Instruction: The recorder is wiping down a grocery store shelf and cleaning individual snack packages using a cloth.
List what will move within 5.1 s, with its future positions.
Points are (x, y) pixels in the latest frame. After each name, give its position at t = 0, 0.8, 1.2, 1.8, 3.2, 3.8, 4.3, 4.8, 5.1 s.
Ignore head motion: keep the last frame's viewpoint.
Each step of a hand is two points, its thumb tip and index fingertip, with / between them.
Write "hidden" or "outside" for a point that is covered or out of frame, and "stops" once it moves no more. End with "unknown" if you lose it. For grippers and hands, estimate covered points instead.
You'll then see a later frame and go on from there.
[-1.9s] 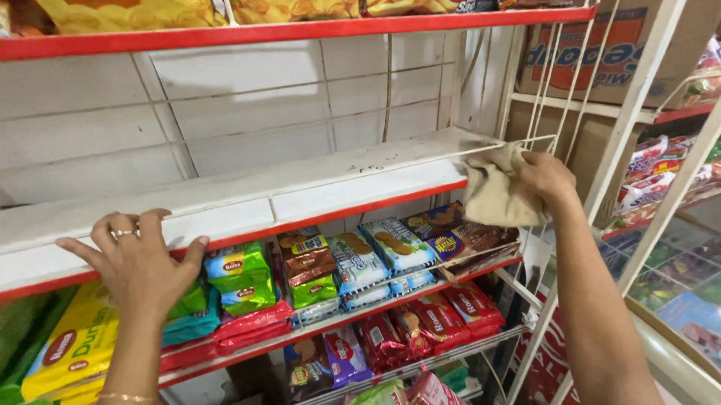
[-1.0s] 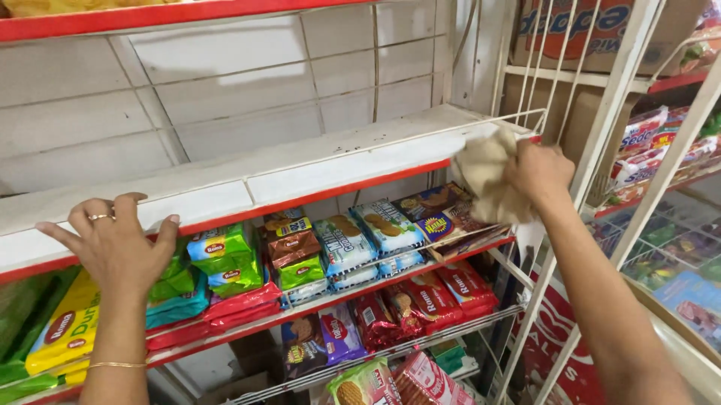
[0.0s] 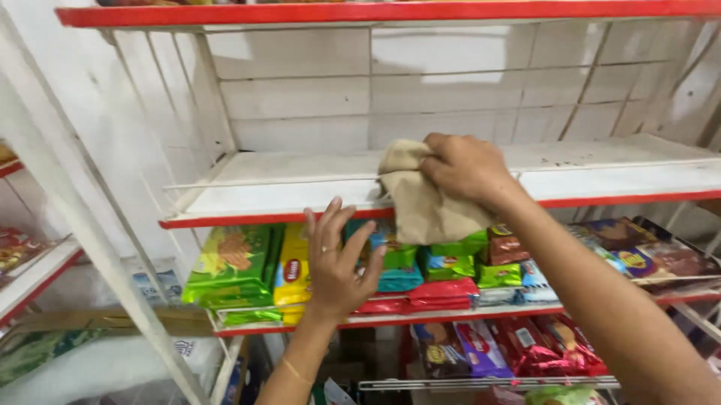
beige cloth: (426, 198) (245, 140) (215, 170) (272, 151) outside outside outside outside outside
left hand: (384, 244)/(375, 223) (200, 277)/(194, 252) (208, 261)/(201, 237) (211, 270)/(199, 241) (428, 381)/(424, 376) outside outside outside outside
right hand: (426, 163)/(429, 160) (240, 114)/(234, 108) (201, 166)/(172, 176) (260, 150)/(233, 145) outside outside outside outside outside

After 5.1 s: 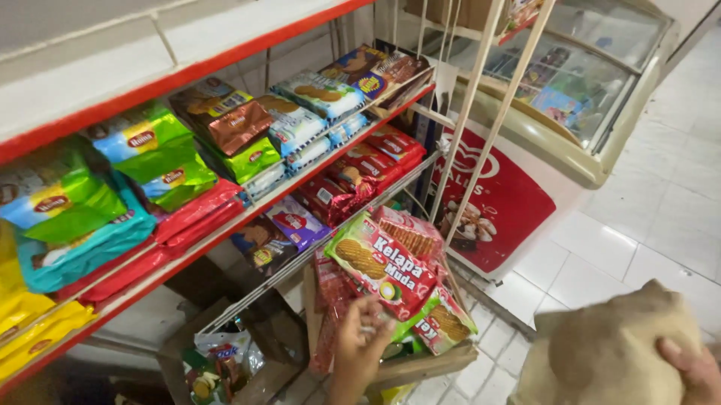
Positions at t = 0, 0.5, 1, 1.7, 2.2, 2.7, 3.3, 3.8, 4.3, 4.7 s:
beige cloth: (603, 351) (455, 301) (461, 335) (446, 309) (302, 368) outside (275, 387) outside outside (177, 403)
red and green Kelapa Muda biscuit pack: (381, 266) (387, 271) (401, 294) (347, 331) (266, 400) outside outside outside outside outside
left hand: (395, 326)/(380, 297) (385, 302)/(359, 283) (391, 303)/(370, 275) (302, 339)/(330, 304) outside/(289, 358) outside/(172, 398) outside outside outside outside
right hand: (664, 344)/(627, 302) (468, 276)/(464, 253) (473, 321)/(462, 292) (457, 319)/(455, 280) (285, 395)/(264, 336) outside (266, 395)/(262, 351) outside/(203, 386) outside outside

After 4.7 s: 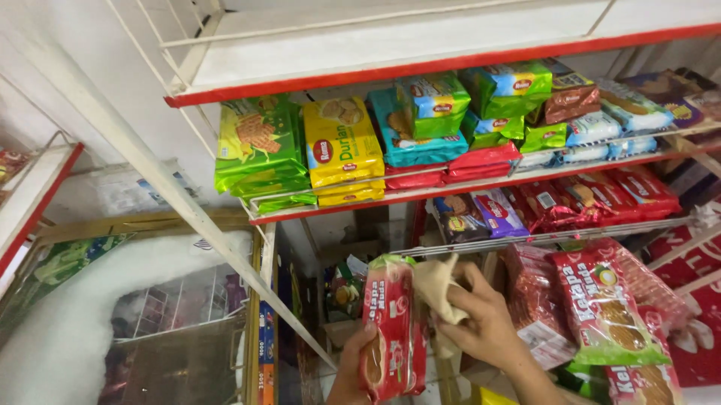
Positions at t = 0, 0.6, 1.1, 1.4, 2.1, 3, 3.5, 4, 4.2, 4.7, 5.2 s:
beige cloth: (439, 295) (396, 312) (414, 320) (411, 357) (457, 322) (416, 297) (449, 349) (529, 257) (468, 316) (571, 280) (571, 280)
red and green Kelapa Muda biscuit pack: (392, 328) (384, 323) (377, 306) (376, 304) (420, 306) (370, 305) (386, 299) (439, 310) (467, 294) (458, 308) (412, 264)
left hand: (377, 326)/(402, 318) (357, 312)/(388, 300) (353, 292)/(382, 282) (353, 302)/(376, 285) (412, 308)/(391, 260) (364, 312)/(358, 288) (382, 310)/(371, 280) (442, 347)/(428, 287) (475, 343)/(454, 285) (476, 353)/(443, 289) (413, 314)/(395, 238)
right hand: (439, 324)/(435, 308) (417, 344)/(393, 321) (420, 355)/(410, 335) (436, 396)/(413, 373) (450, 325)/(439, 292) (410, 318)/(406, 292) (475, 382)/(446, 355) (532, 272)/(520, 242) (510, 341)/(477, 321) (575, 307)/(554, 274) (588, 308)/(529, 229)

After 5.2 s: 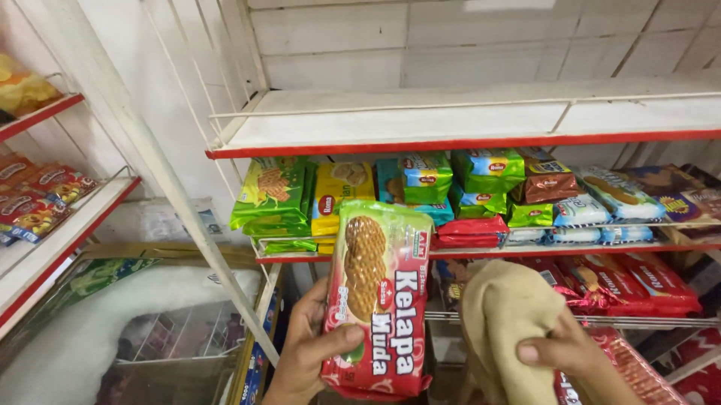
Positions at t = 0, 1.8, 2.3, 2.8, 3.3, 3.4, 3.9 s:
beige cloth: (507, 328) (336, 129) (442, 271) (591, 312) outside outside outside
red and green Kelapa Muda biscuit pack: (377, 299) hidden (248, 139) (258, 115) stops
right hand: (516, 356)/(478, 279) (337, 97)/(340, 71) (445, 289)/(435, 236) (620, 284)/(585, 258) outside outside outside

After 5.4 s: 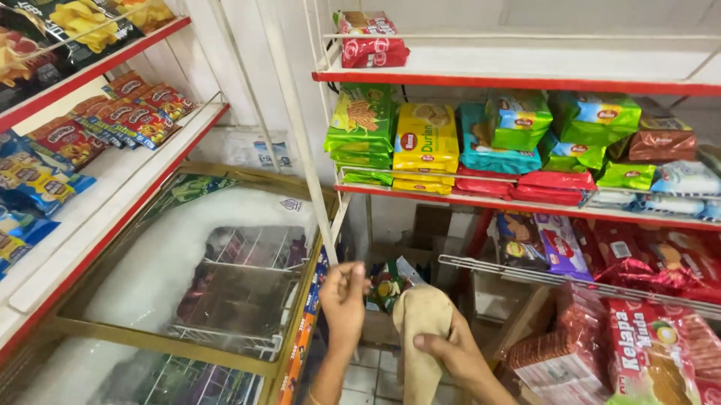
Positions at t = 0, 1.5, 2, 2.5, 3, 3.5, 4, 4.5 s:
beige cloth: (422, 335) (420, 158) (431, 34) (364, 119) (358, 134) (360, 135) (366, 132) (357, 122)
left hand: (364, 272)/(365, 270) (357, 140)/(343, 122) (364, 64)/(344, 38) (371, 111)/(365, 83) (375, 102)/(347, 53) (368, 100)/(348, 58) (371, 101)/(350, 58) (359, 90)/(326, 54)
right hand: (424, 337)/(420, 299) (418, 154)/(424, 130) outside/(383, 5) (394, 80)/(391, 75) (398, 55)/(399, 64) (397, 53)/(389, 49) (401, 54)/(391, 51) (375, 60)/(395, 40)

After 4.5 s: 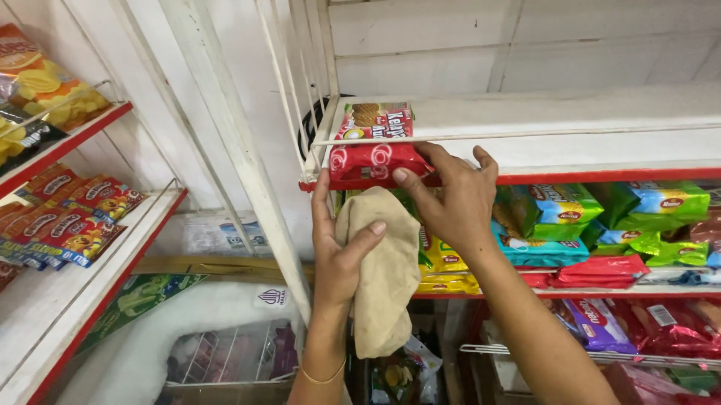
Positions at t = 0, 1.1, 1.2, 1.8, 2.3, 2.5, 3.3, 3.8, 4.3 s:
beige cloth: (381, 268) (410, 340) (424, 343) outside outside outside outside outside outside
red and green Kelapa Muda biscuit pack: hidden outside outside outside outside outside outside outside (635, 375)
left hand: (383, 229)/(323, 170) (420, 340)/(414, 300) (429, 335)/(425, 302) (547, 402)/(541, 366) outside outside outside outside outside/(632, 359)
right hand: (395, 178)/(417, 148) (424, 371)/(430, 348) (430, 374)/(431, 344) outside/(559, 382) outside outside outside outside outside

